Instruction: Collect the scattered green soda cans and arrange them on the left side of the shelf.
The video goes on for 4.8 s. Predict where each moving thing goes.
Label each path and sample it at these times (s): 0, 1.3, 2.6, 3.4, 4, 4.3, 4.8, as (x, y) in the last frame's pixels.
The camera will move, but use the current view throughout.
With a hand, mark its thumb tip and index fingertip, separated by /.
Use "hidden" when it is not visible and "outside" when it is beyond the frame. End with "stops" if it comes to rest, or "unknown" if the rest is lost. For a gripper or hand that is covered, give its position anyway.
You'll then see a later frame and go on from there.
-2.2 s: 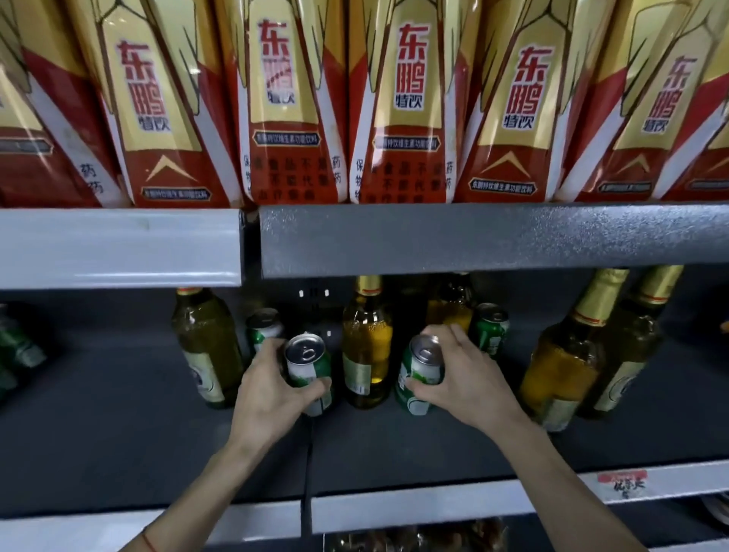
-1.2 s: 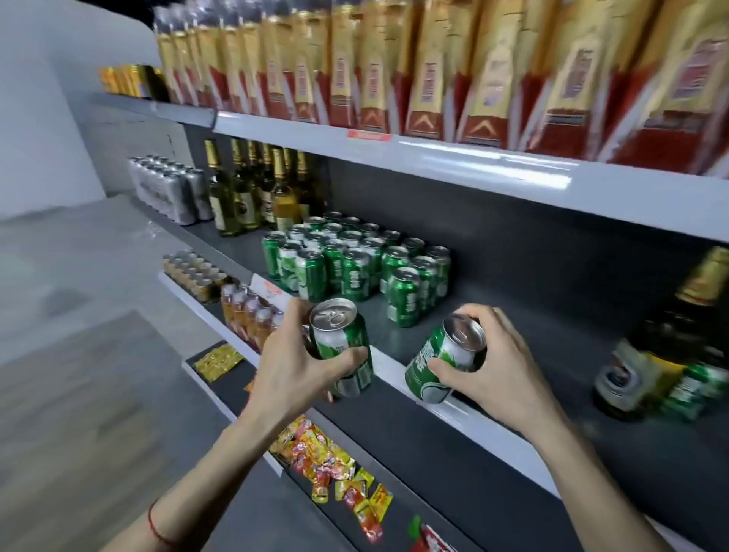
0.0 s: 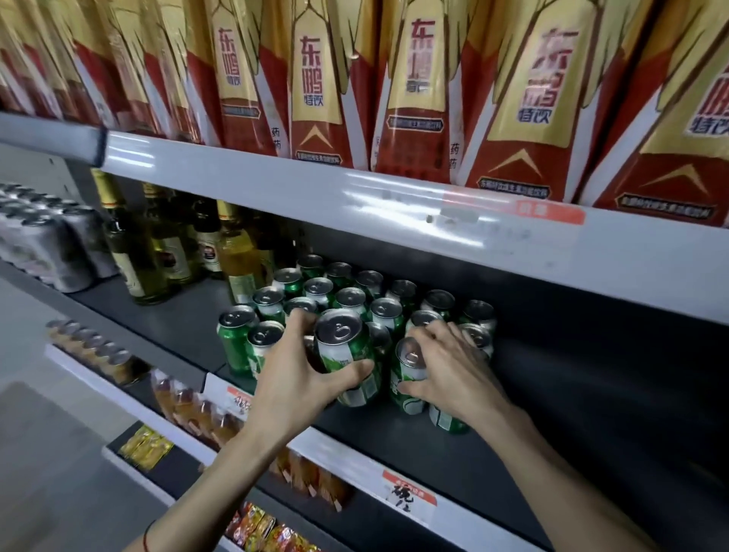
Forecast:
green soda can: (347, 356) (355, 388) (347, 388) stops
left hand: (373, 366)/(327, 330) (293, 318)/(280, 309) (705, 525)/(714, 520) outside outside outside outside
right hand: (391, 381)/(404, 331) (335, 402)/(373, 350) outside outside outside outside outside

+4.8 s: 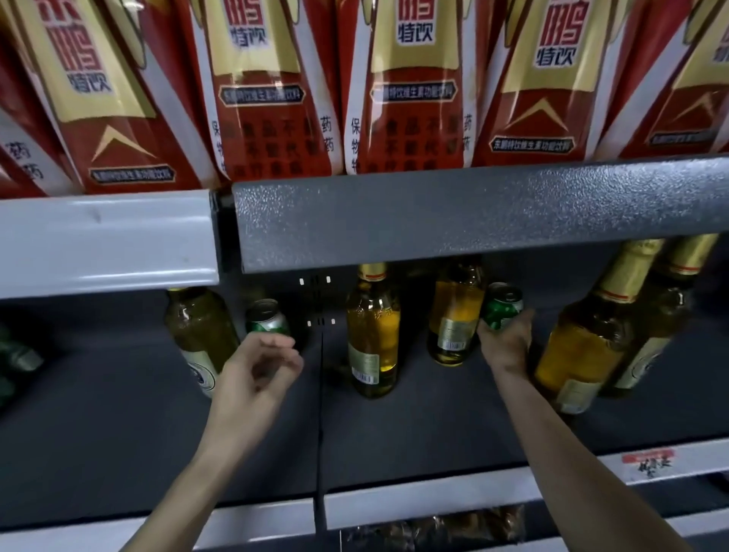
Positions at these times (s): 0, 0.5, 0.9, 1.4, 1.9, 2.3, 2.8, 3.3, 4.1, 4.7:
green soda can: (267, 321) (267, 321) (267, 321) (277, 316) (287, 326) (242, 378) outside outside outside outside
green soda can: (500, 308) (505, 324) (499, 332) (499, 333) (485, 340) (407, 378) outside outside outside outside
left hand: (296, 363)/(292, 351) (304, 352)/(264, 317) (312, 341)/(247, 307) (305, 326)/(281, 329) (314, 335)/(282, 321) (282, 372)/(243, 343) outside outside outside outside
right hand: (479, 322)/(511, 311) (473, 330)/(519, 327) (470, 341)/(501, 339) (468, 345)/(518, 329) (449, 352)/(494, 326) (380, 394)/(408, 330) (19, 533)/(67, 422) outside outside outside

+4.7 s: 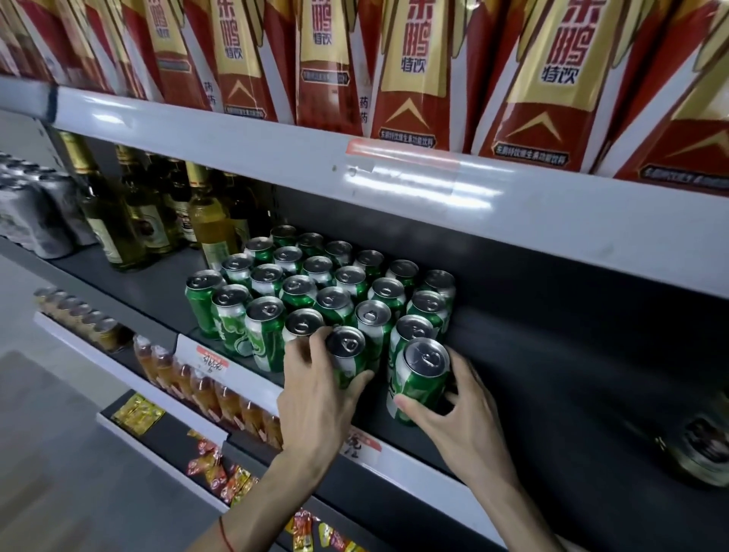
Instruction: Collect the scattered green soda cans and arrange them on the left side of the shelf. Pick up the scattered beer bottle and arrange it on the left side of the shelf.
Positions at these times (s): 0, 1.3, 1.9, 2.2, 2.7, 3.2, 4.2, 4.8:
green soda can: (346, 356) (330, 357) hidden hidden hidden hidden hidden hidden
green soda can: (418, 378) (393, 378) (393, 378) (393, 378) (393, 378) (393, 378) (393, 378) hidden
beer bottle with gold foil neck: (700, 438) (700, 438) (700, 438) (700, 438) (727, 416) (710, 432) (703, 489) (482, 513)
left hand: (373, 373)/(326, 330) (394, 404)/(388, 386) outside outside outside outside outside outside/(570, 534)
right hand: (396, 404)/(426, 343) (473, 432)/(520, 393) outside outside outside outside outside outside

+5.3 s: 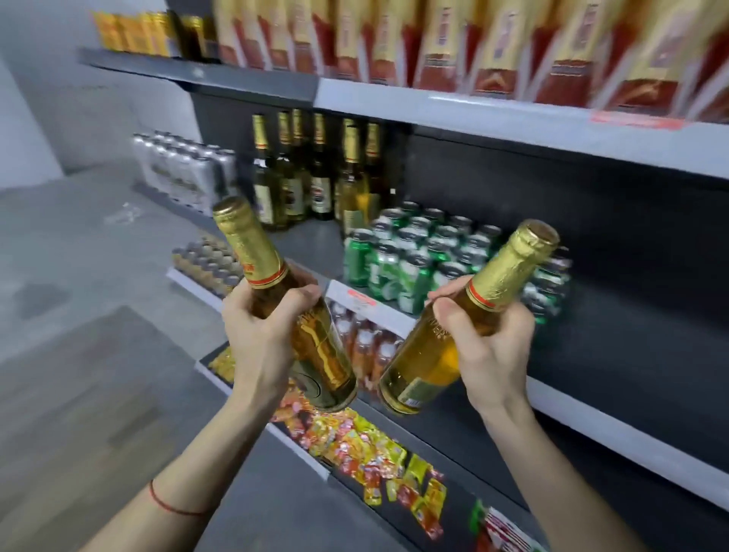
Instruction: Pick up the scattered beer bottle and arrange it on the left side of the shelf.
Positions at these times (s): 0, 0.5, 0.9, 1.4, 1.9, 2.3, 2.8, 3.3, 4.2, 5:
beer bottle with gold foil neck: (298, 324) (216, 257) (225, 202) (219, 187) (203, 175) (205, 176) (209, 177) (233, 174) (308, 195) (324, 200)
beer bottle with gold foil neck: (453, 332) (331, 236) (315, 193) (301, 185) (311, 184) (310, 185) (306, 183) (253, 140) stops
left hand: (312, 290)/(311, 283) (217, 222)/(215, 216) (225, 172)/(224, 168) (216, 161)/(220, 158) (199, 150)/(204, 146) (201, 150)/(206, 146) (205, 153)/(211, 149) (234, 153)/(236, 149) (252, 140)/(268, 145) (232, 138)/(245, 145)
right hand: (442, 303)/(440, 298) (315, 212)/(314, 211) (301, 173)/(305, 173) (295, 167)/(299, 166) (306, 157)/(315, 155) (303, 155)/(319, 155) (303, 152)/(325, 156) (247, 161)/(275, 154) (276, 198)/(307, 184) (292, 211)/(324, 198)

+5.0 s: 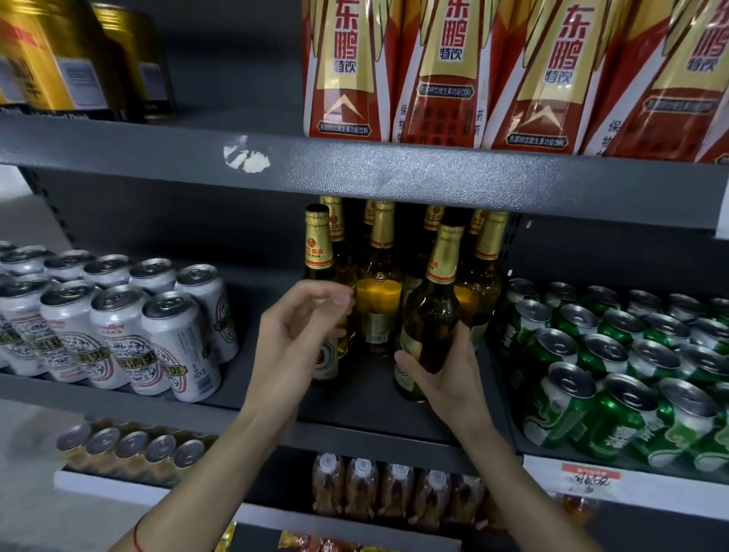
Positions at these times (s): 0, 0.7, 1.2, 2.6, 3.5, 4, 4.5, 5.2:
beer bottle with gold foil neck: (428, 319) (425, 302) (424, 296) hidden hidden hidden hidden hidden
left hand: (341, 294)/(355, 296) (328, 299)/(330, 289) (317, 304)/(318, 290) outside outside outside outside outside
right hand: (398, 359)/(435, 318) (399, 341)/(440, 327) (404, 330)/(439, 325) unknown

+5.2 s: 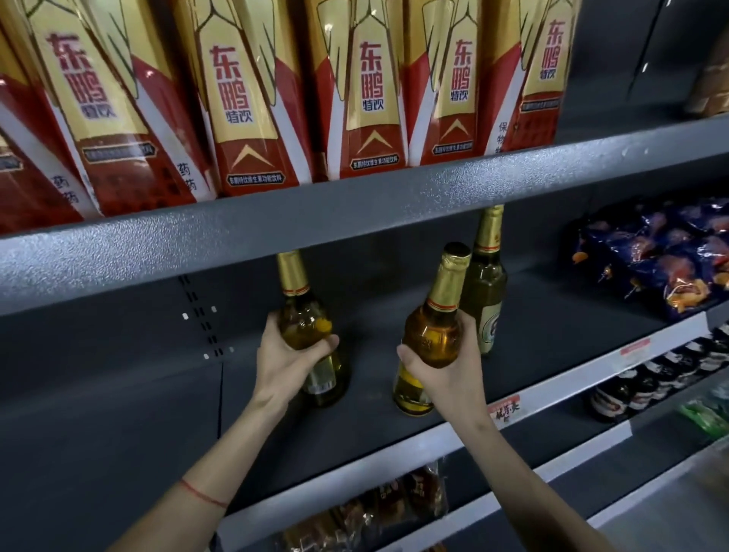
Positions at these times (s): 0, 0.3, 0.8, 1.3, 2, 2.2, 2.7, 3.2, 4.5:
beer bottle with gold foil neck: (310, 336) (239, 374) outside hidden hidden hidden hidden hidden hidden
beer bottle with gold foil neck: (432, 339) (405, 368) (145, 519) hidden hidden hidden hidden hidden outside
left hand: (337, 341)/(305, 315) (283, 387)/(241, 358) outside unknown
right hand: (398, 350)/(438, 306) (364, 400)/(409, 335) outside/(131, 471) unknown

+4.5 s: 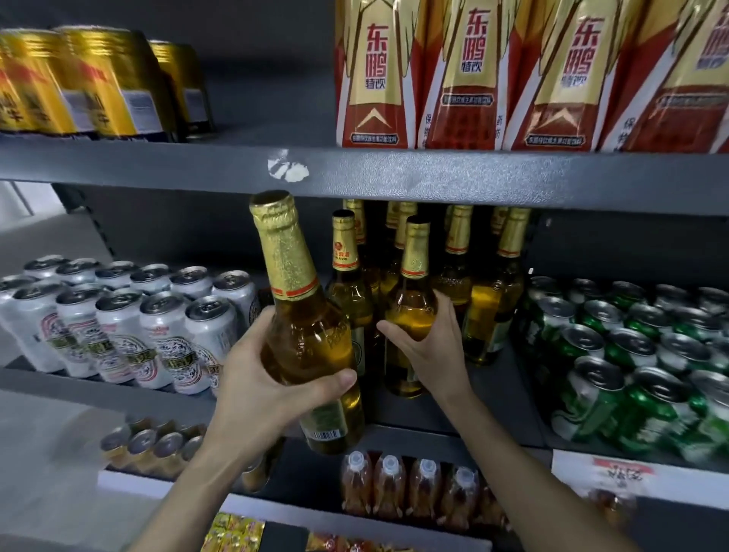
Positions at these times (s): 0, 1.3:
beer bottle with gold foil neck: (310, 341) (509, 340)
left hand: (350, 382)/(321, 321) (434, 362)/(423, 328)
right hand: (379, 326)/(422, 289) (453, 373)/(524, 338)

